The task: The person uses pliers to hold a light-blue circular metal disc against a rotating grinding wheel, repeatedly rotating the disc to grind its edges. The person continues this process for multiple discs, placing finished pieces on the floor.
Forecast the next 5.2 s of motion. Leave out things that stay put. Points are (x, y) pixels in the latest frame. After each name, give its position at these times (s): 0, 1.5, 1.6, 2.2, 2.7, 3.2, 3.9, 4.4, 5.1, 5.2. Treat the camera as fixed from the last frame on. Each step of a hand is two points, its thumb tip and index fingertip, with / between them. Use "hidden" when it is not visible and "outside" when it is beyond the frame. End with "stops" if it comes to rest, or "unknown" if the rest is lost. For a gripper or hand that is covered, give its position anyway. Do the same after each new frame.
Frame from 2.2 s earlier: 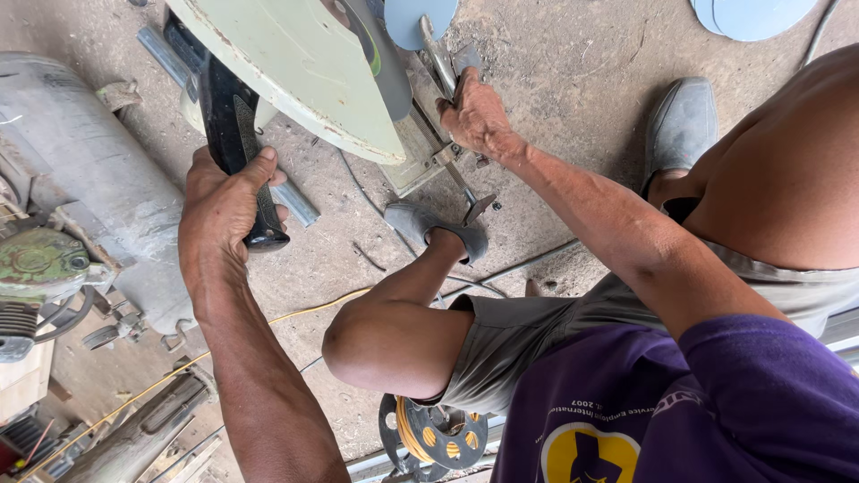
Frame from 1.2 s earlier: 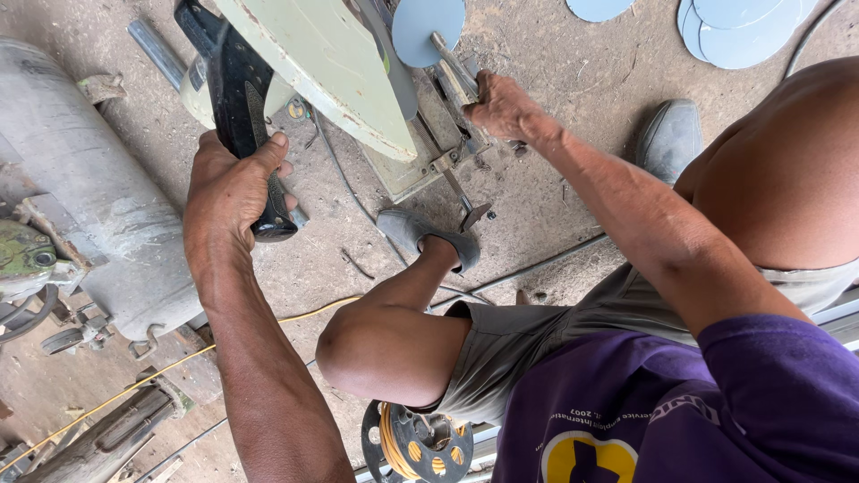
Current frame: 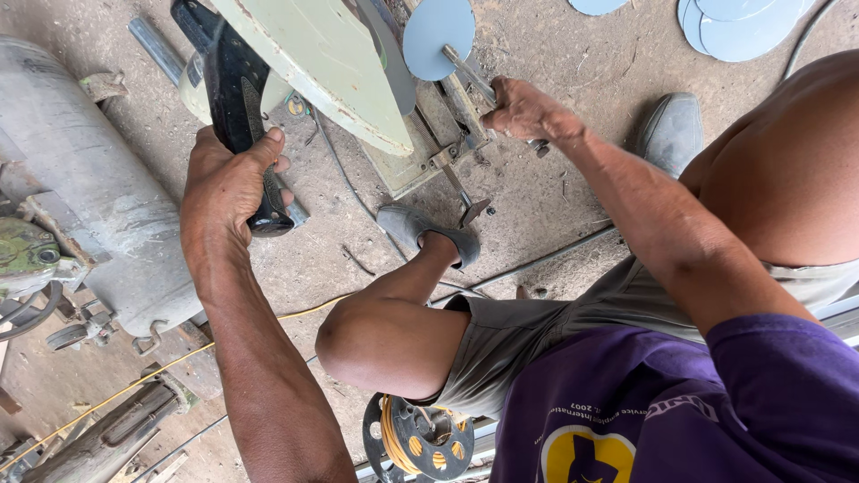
metal locking pliers: (489, 93) (451, 104) (453, 101) (462, 99) (476, 95) (503, 85) (506, 46) (490, 65) (479, 55) (479, 56)
left hand: (279, 136)/(258, 132) (282, 140)/(258, 136) (282, 141)/(258, 137) (283, 139)/(259, 134) (284, 134)/(256, 129) (286, 130)/(257, 123) (283, 136)/(260, 136) (289, 138)/(262, 135) (265, 147)/(244, 142) (266, 148)/(246, 143)
right hand: (486, 123)/(491, 110) (444, 136)/(453, 122) (453, 139)/(461, 123) (463, 137)/(464, 118) (475, 133)/(477, 106) (491, 114)/(500, 103) (518, 64)/(524, 53) (511, 76)/(507, 65) (506, 66)/(498, 49) (508, 71)/(499, 53)

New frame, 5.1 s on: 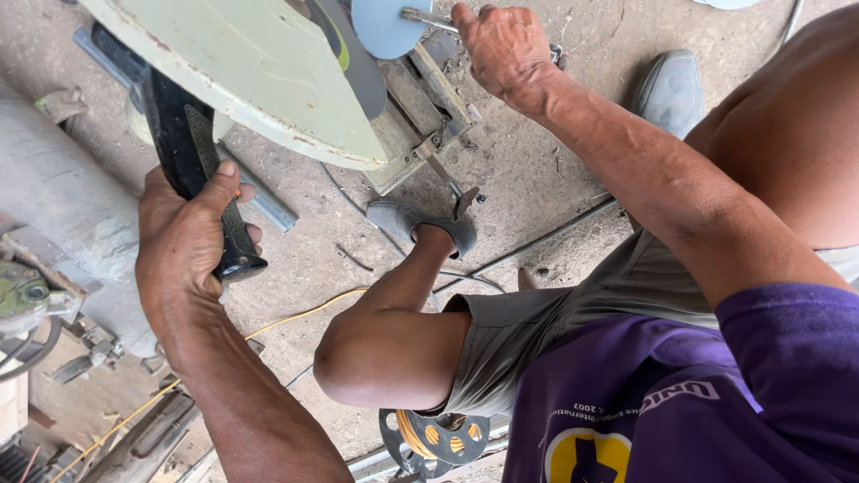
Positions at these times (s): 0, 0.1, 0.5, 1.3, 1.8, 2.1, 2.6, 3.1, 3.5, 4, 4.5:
light-blue metal disc: (391, 19) (391, 20) (400, 19) (398, 18) (400, 27) (389, 13) (398, 25) (406, 25) (403, 11) (401, 7) (412, 18)
metal locking pliers: (452, 26) (453, 26) (463, 17) (464, 3) outside outside outside outside (463, 73) (428, 82) (445, 90)
left hand: (231, 166)/(209, 162) (231, 168)/(211, 162) (241, 159)/(218, 155) (246, 159)/(221, 150) (237, 171)/(213, 164) (239, 181)/(216, 175) (247, 179)/(219, 183) (250, 175)/(223, 168) (252, 168)/(226, 167) (254, 168)/(229, 163) (251, 163)/(226, 160)
right hand: (484, 35)/(472, 16) (486, 39)/(474, 21) (493, 21)/(483, 9) outside outside/(479, 4) outside/(457, 5) outside outside (454, 65)/(467, 53) (424, 102)/(441, 66) (450, 71)/(453, 75)

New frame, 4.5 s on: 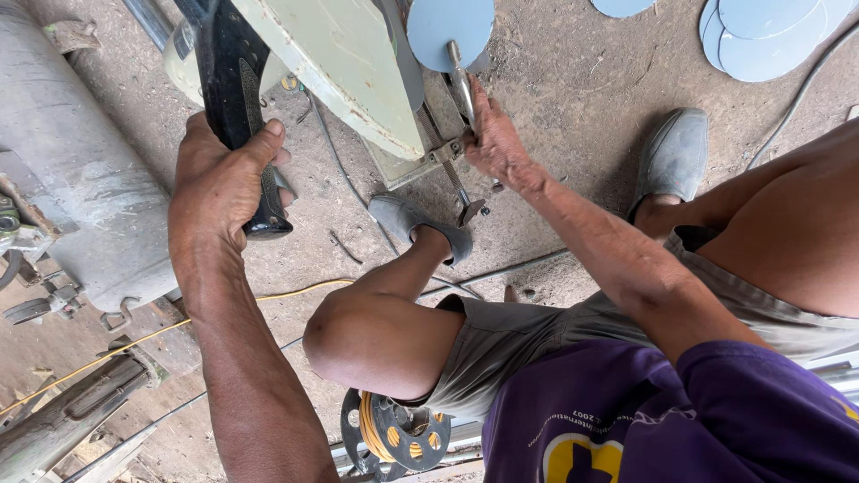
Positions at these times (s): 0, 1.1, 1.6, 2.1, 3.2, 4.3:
metal locking pliers: (467, 102) (458, 118) (441, 112) (471, 109) (513, 96) (520, 35)
right hand: (476, 84)/(477, 89) (456, 147)/(471, 83) (437, 163)/(456, 86) (472, 99)/(475, 84) (513, 114)/(492, 66) (537, 48)/(539, 28)

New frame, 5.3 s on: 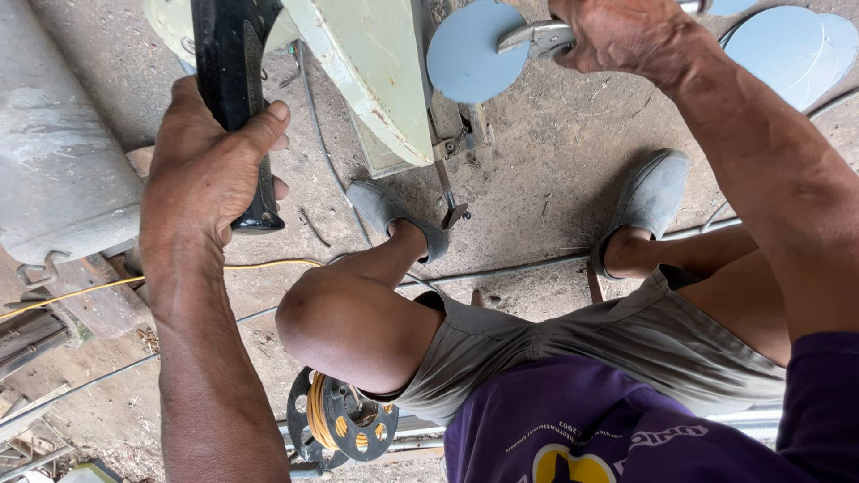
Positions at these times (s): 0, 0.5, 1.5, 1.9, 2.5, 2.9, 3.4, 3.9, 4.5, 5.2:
light-blue metal disc: (476, 52) (484, 4) (455, 21) (463, 27) (463, 28) (454, 7) (459, 18) (461, 17) (461, 18) (455, 11)
metal locking pliers: (552, 32) (499, 86) (462, 104) (496, 104) (452, 111) (450, 89) (462, 100) (465, 100) (490, 98) (513, 64)
left hand: (279, 111)/(244, 95) (281, 107)/(242, 89) (264, 104)/(234, 87) (262, 102)/(233, 93) (267, 103)/(234, 85) (268, 108)/(234, 93) (266, 103)/(235, 94) (270, 100)/(241, 89) (273, 90)/(241, 77) (267, 99)/(238, 85)
right hand: (562, 51)/(559, 24) (482, 94)/(491, 81) (452, 110)/(461, 103) (475, 110)/(479, 104) (438, 120)/(446, 114) (434, 105)/(433, 103) (441, 117)/(450, 108) (454, 118)/(459, 108) (467, 119)/(476, 120) (528, 90)/(525, 69)

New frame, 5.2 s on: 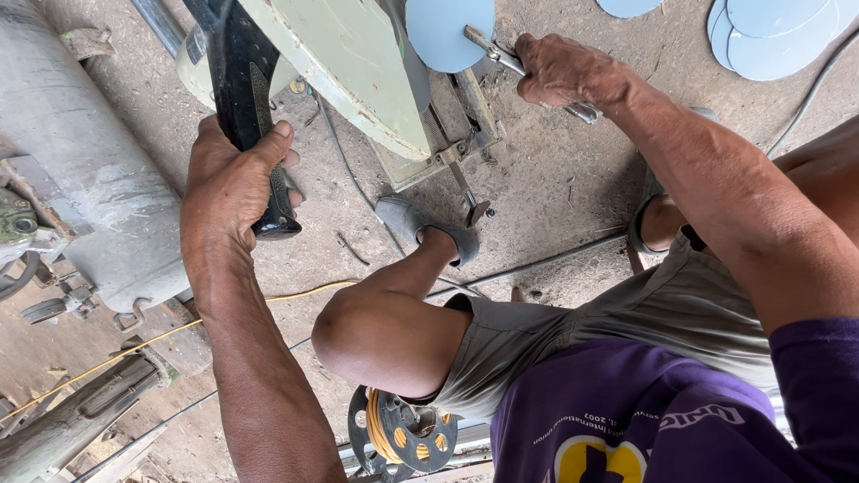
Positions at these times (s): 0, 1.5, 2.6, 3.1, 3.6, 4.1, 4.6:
light-blue metal disc: (450, 27) (457, 35) (449, 19) (453, 32) (460, 41) (453, 40) (455, 32)
metal locking pliers: (514, 63) (530, 23) (526, 19) (466, 109) (464, 119) (449, 122) (470, 108)
right hand: (533, 84)/(527, 65) (562, 33)/(555, 16) (547, 40)/(543, 24) (460, 97)/(472, 104) (446, 125)/(456, 127) (440, 140)/(453, 127) (457, 120)/(467, 113)

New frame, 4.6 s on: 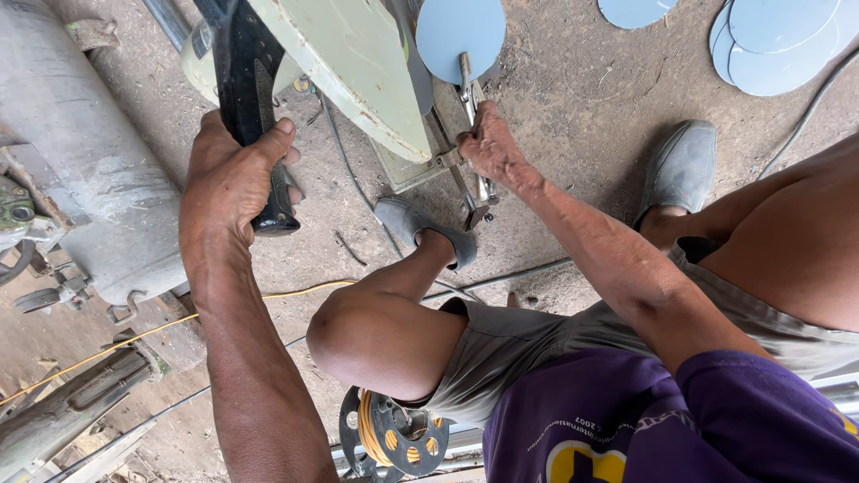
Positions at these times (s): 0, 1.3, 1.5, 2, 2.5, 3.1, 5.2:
metal locking pliers: (472, 113) (507, 100) (514, 95) (532, 74) (513, 78) (530, 48) (545, 17)
left hand: (289, 124)/(262, 118) (291, 122)/(260, 111) (296, 119)/(264, 109) (302, 114)/(274, 115) (302, 113)/(276, 114) (292, 121)/(269, 119) (293, 122)/(264, 116)
right hand: (460, 124)/(469, 117) (514, 126)/(505, 107) (523, 116)/(517, 101) (545, 100)/(535, 83) (521, 108)/(518, 93) (559, 70)/(547, 44) (557, 27)/(545, 7)

